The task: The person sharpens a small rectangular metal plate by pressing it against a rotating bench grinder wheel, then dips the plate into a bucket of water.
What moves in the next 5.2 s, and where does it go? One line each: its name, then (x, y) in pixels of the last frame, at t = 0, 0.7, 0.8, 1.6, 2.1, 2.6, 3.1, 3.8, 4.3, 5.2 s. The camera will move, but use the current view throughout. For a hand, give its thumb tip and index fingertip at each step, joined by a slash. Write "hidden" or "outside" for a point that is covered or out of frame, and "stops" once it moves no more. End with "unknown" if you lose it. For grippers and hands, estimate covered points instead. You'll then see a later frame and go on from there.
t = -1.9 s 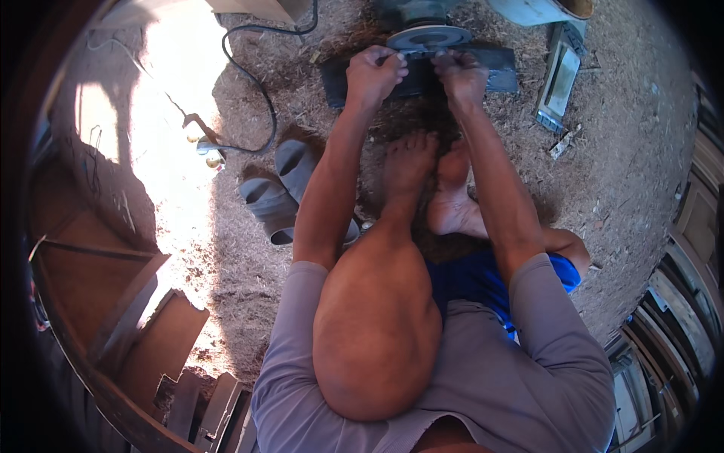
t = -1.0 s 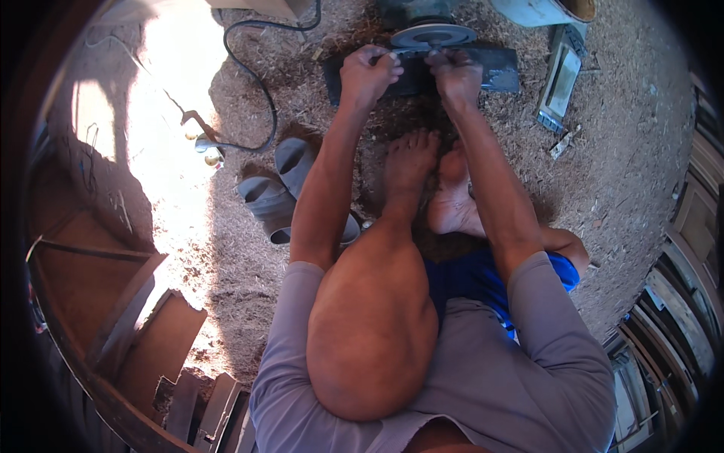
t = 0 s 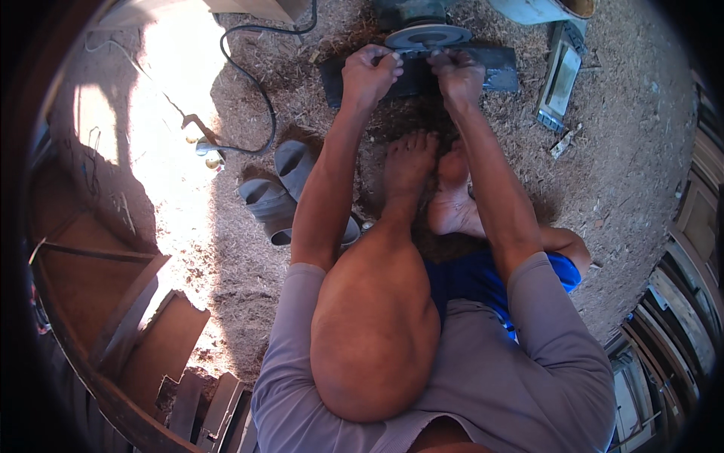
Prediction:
small rectangular metal plate: (414, 53) (410, 52) (411, 52) (399, 52) (406, 50) (413, 54) (411, 51) (406, 94) (477, 125) (495, 131)
left hand: (396, 54)/(393, 55) (394, 55)/(390, 56) (393, 56)/(389, 56) (378, 57)/(379, 57) (385, 55)/(384, 57) (394, 56)/(392, 56) (393, 54)/(391, 54) (383, 91)/(381, 88) (466, 96)/(469, 86) (485, 115)/(487, 115)
right hand: (435, 54)/(437, 57) (431, 55)/(437, 60) (430, 55)/(436, 60) (416, 56)/(423, 55) (421, 56)/(429, 60) (432, 55)/(436, 57) (431, 55)/(437, 57) (439, 105)/(433, 97) (504, 168)/(504, 154) (518, 161)/(513, 155)

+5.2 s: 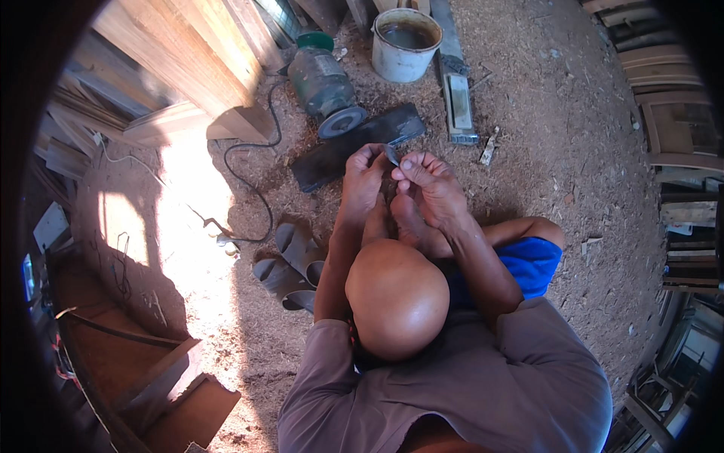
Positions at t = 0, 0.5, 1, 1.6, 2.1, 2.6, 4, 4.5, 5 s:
small rectangular metal plate: (393, 156) (394, 158) (408, 152) (402, 76) (399, 43) (378, 35) (338, 159) (333, 176) (333, 190)
left hand: (388, 151)/(391, 152) (387, 154)/(391, 155) (377, 169)/(379, 151) (343, 211)/(343, 200) (339, 207)/(340, 199) (350, 209)/(348, 198) (332, 160)/(331, 161) (323, 180)/(324, 173) (314, 187)/(337, 174)
right hand: (406, 162)/(405, 162) (409, 159)/(407, 160) (415, 143)/(414, 141) (409, 49)/(410, 50) (409, 53)/(407, 54) (380, 35)/(382, 34) (359, 165)/(360, 162) (342, 179)/(340, 181) (344, 188)/(344, 193)

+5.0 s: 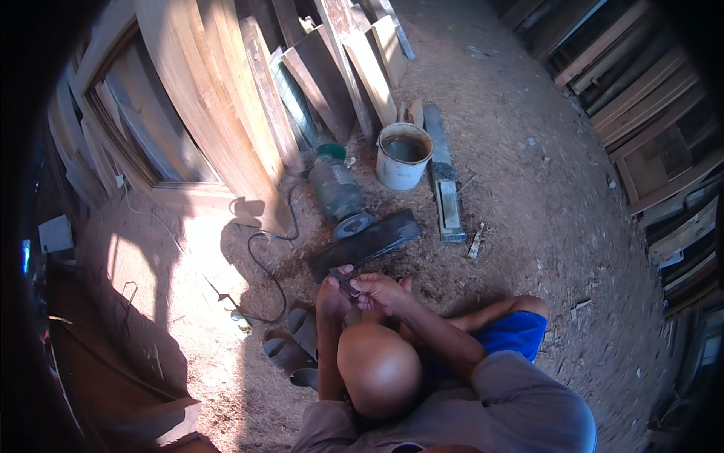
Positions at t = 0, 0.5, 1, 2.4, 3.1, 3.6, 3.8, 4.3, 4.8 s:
small rectangular metal plate: (344, 282) (351, 283) (350, 284) (348, 280) (349, 285) (349, 290) (351, 288) (361, 272) (392, 246)
left hand: (329, 278)/(347, 269) (334, 278)/(349, 273) (332, 278)/(350, 274) (342, 280)/(358, 274) (336, 280)/(351, 274) (325, 280)/(346, 274) (328, 277)/(348, 271) (352, 271)/(354, 264) (395, 273)/(391, 238)
right hand: (353, 281)/(353, 284) (358, 281)/(359, 285) (359, 281)/(359, 285) (357, 277)/(356, 280) (357, 282)/(357, 286) (356, 288)/(358, 291) (358, 286)/(360, 289) (366, 277)/(365, 276) (400, 253)/(398, 250)

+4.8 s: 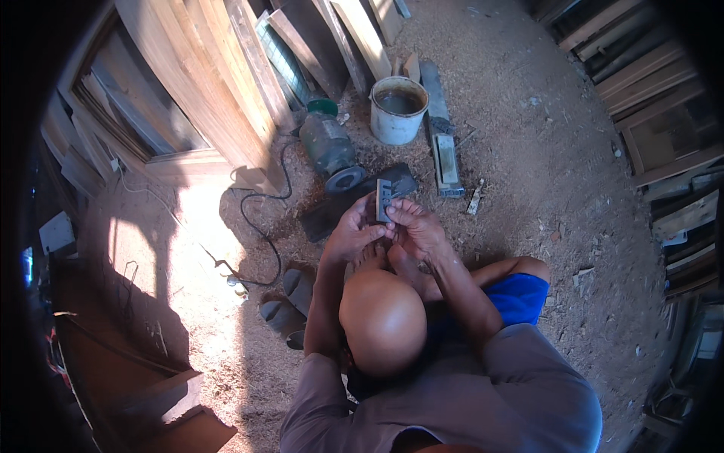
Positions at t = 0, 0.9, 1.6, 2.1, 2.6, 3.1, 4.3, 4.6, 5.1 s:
small rectangular metal plate: (384, 200) (389, 201) (388, 203) (372, 224) (368, 224) (368, 229) (354, 234) (348, 240) (357, 220)
left hand: (386, 228)/(383, 193) (394, 210)/(393, 197) (394, 211)/(393, 197) (355, 213)/(381, 208) (354, 217)/(373, 213) (346, 218)/(368, 217) (332, 221)/(354, 219) (332, 233)/(335, 224) (346, 229)/(345, 228)
right hand: (391, 208)/(389, 205) (399, 200)/(395, 205) (397, 202)/(394, 205) (382, 225)/(380, 224) (378, 227)/(376, 225) (376, 231)/(375, 231) (364, 234)/(361, 235) (357, 236)/(353, 238) (367, 217)/(366, 220)

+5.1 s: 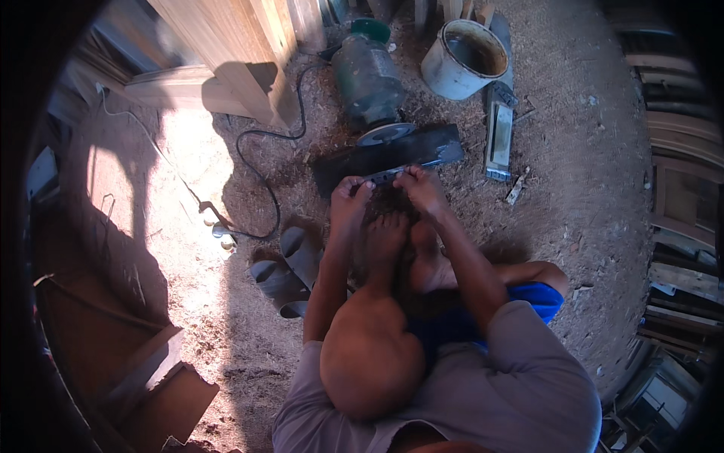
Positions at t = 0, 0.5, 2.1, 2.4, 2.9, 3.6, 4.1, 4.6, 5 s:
small rectangular metal plate: (386, 176) (381, 155) (376, 147) (381, 146) (375, 147) (374, 147) (380, 145) stops
left hand: (370, 184)/(368, 182) (364, 164)/(360, 163) (362, 150)/(360, 153) (367, 150)/(366, 151) (362, 150)/(361, 152) (360, 151)/(359, 152) (365, 149)/(364, 151) stops
right hand: (398, 175)/(396, 177) (398, 152)/(398, 152) (393, 145)/(391, 148) (397, 144)/(396, 145) (393, 143)/(391, 147) (391, 145)/(389, 149) (394, 142)/(395, 144) stops

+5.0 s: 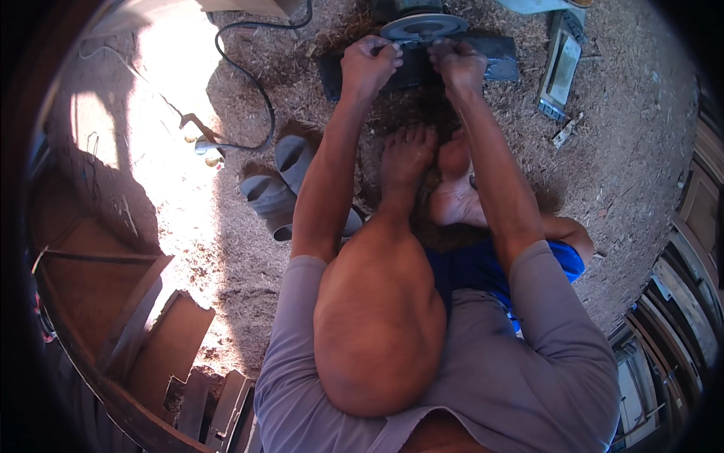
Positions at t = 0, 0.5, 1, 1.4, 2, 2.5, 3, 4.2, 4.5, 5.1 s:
small rectangular metal plate: (415, 43) (410, 42) (401, 43) (405, 43) (414, 42) (416, 43) (412, 42) (414, 73) (464, 97) (488, 125)
left hand: (395, 45)/(393, 46) (390, 46)/(387, 47) (382, 48)/(379, 49) (384, 47)/(382, 47) (393, 47)/(390, 48) (396, 46)/(392, 45) (393, 46)/(390, 47) (386, 74)/(386, 75) (427, 97)/(427, 90) (469, 95)/(476, 83)
right hand: (436, 43)/(436, 43) (430, 42)/(430, 43) (424, 44)/(423, 45) (426, 45)/(424, 46) (435, 43)/(434, 45) (437, 44)/(437, 44) (433, 43)/(433, 44) (439, 78)/(436, 77) (502, 116)/(496, 110) (512, 161)/(511, 149)

